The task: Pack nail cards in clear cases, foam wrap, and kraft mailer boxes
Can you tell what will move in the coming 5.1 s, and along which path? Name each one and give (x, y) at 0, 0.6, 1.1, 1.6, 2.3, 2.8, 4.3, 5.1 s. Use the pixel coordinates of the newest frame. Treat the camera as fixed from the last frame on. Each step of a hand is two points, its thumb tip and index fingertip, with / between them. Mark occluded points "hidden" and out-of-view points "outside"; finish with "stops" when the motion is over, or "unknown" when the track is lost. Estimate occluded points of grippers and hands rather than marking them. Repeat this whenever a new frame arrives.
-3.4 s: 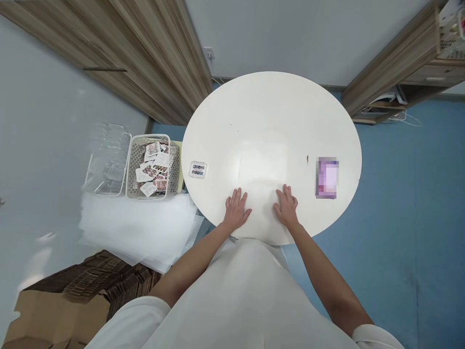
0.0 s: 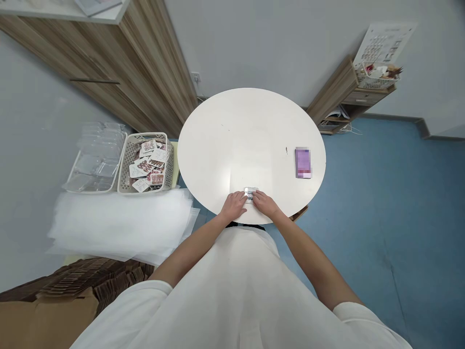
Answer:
left hand: (245, 210)/(248, 199) (247, 209)/(249, 200) (243, 209)/(246, 204) (245, 203)/(245, 201) (243, 192)/(251, 191) (245, 190)/(248, 190) (238, 198)/(240, 192) (242, 211)/(249, 198)
right hand: (255, 201)/(251, 200) (253, 203)/(251, 201) (247, 214)/(247, 205) (256, 211)/(247, 206) (256, 196)/(250, 190) (258, 192)/(254, 189) (251, 197)/(250, 193) (261, 195)/(267, 190)

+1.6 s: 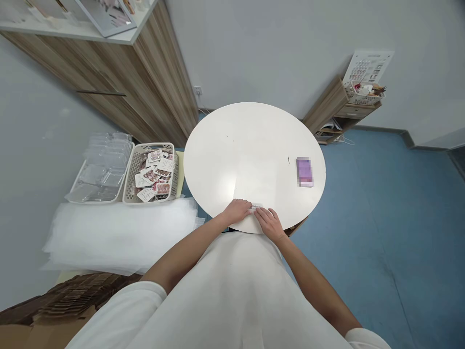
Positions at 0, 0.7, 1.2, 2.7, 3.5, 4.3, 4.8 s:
white foam wrap sheet: (254, 192) (256, 188) (250, 191) (250, 194) (252, 198) (244, 197) (241, 195)
left hand: (251, 212)/(251, 209) (249, 200)/(256, 200) (250, 199)/(252, 198) (244, 206)/(245, 201) (247, 220)/(254, 206) (237, 212)/(229, 201) (236, 203)/(233, 200)
right hand: (262, 220)/(253, 214) (261, 205)/(255, 199) (263, 201)/(258, 198) (257, 205)/(255, 202) (265, 204)/(271, 198) (256, 205)/(252, 201) (251, 207)/(249, 201)

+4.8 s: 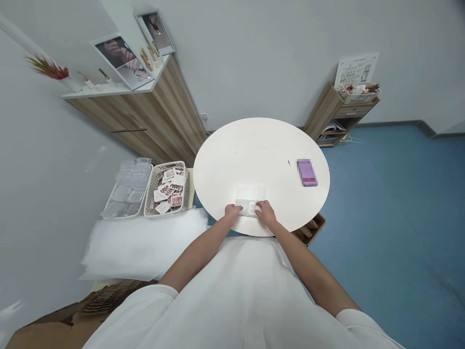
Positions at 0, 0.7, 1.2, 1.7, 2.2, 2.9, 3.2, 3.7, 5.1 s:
white foam wrap sheet: (249, 203) (251, 202) (252, 203) (251, 205) (255, 210) (254, 202) (253, 202) (235, 194) (204, 176)
left hand: (243, 208)/(240, 206) (251, 222)/(255, 215) (253, 219)/(253, 207) (247, 224)/(251, 204) (252, 221)/(255, 213) (246, 207)/(242, 204) (248, 210)/(243, 205) (232, 203)/(227, 198) (213, 220)/(213, 216)
right hand: (258, 211)/(256, 205) (254, 207)/(252, 204) (258, 211)/(257, 203) (258, 221)/(251, 205) (263, 221)/(255, 211) (265, 199)/(266, 194) (262, 210)/(261, 204) (238, 202)/(239, 196) (227, 215)/(226, 211)

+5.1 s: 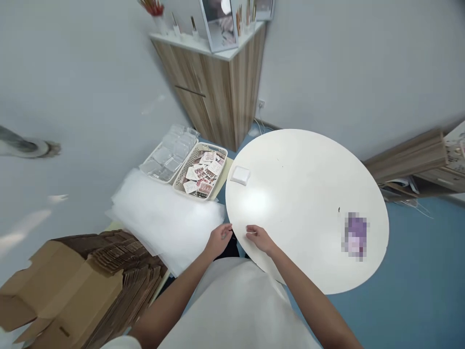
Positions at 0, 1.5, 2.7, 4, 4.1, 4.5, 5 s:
kraft cardboard mailer box: (62, 296) (20, 337) (21, 340) (291, 239) (293, 237) (296, 230) (295, 226)
left hand: (232, 231)/(233, 224) (103, 326)/(100, 308) outside/(96, 330) (252, 243)/(252, 234) (253, 240)/(253, 229) (261, 224)/(260, 213) (265, 233)/(266, 218)
right hand: (247, 233)/(246, 225) (105, 276)/(103, 279) (113, 277)/(118, 256) (321, 254)/(313, 243) (319, 257)/(312, 245) (316, 260)/(313, 248) (316, 259)/(327, 251)

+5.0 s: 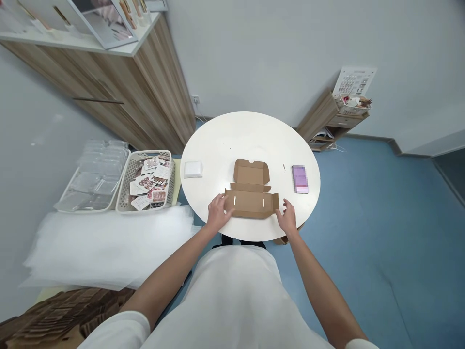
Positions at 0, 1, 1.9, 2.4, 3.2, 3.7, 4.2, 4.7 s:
kraft cardboard mailer box: (251, 191) (251, 186) (242, 202) stops
left hand: (233, 210)/(229, 198) (243, 207)/(244, 185) (225, 223)/(214, 208) (224, 221)/(218, 211) (227, 221)/(222, 221) (221, 220)/(222, 216) (232, 235)/(230, 203) (236, 233)/(231, 203)
right hand: (278, 210)/(284, 200) (268, 179)/(267, 178) (250, 228)/(250, 202) (247, 229)/(249, 203) (249, 233)/(249, 204) (247, 237)/(246, 205) (248, 236)/(248, 206) (266, 218)/(264, 214)

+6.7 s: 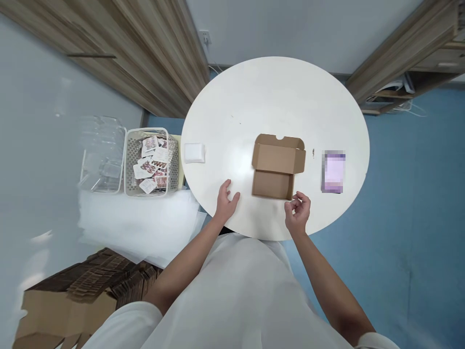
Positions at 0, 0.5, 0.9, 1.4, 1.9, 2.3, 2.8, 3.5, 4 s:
white foam wrap sheet: (193, 153) (193, 153) (195, 153) (212, 169) (269, 182) (268, 191) (265, 201) stops
kraft cardboard mailer box: (276, 170) (276, 170) (276, 170) (276, 170) (276, 170) (276, 170) (269, 183) (267, 185) (266, 196)
left hand: (237, 194)/(230, 180) (187, 159)/(182, 153) (189, 158)/(189, 151) (204, 174)/(202, 167) (263, 190)/(262, 178) (262, 203)/(262, 187) (253, 195)/(247, 181) (237, 184)/(251, 179) (239, 191)/(247, 184)
right hand: (287, 203)/(295, 193) (211, 159)/(216, 155) (204, 157)/(206, 150) (221, 175)/(221, 166) (280, 189)/(277, 179) (276, 201)/(271, 190) (288, 194)/(293, 180) (307, 188)/(289, 178) (306, 197)/(288, 187)

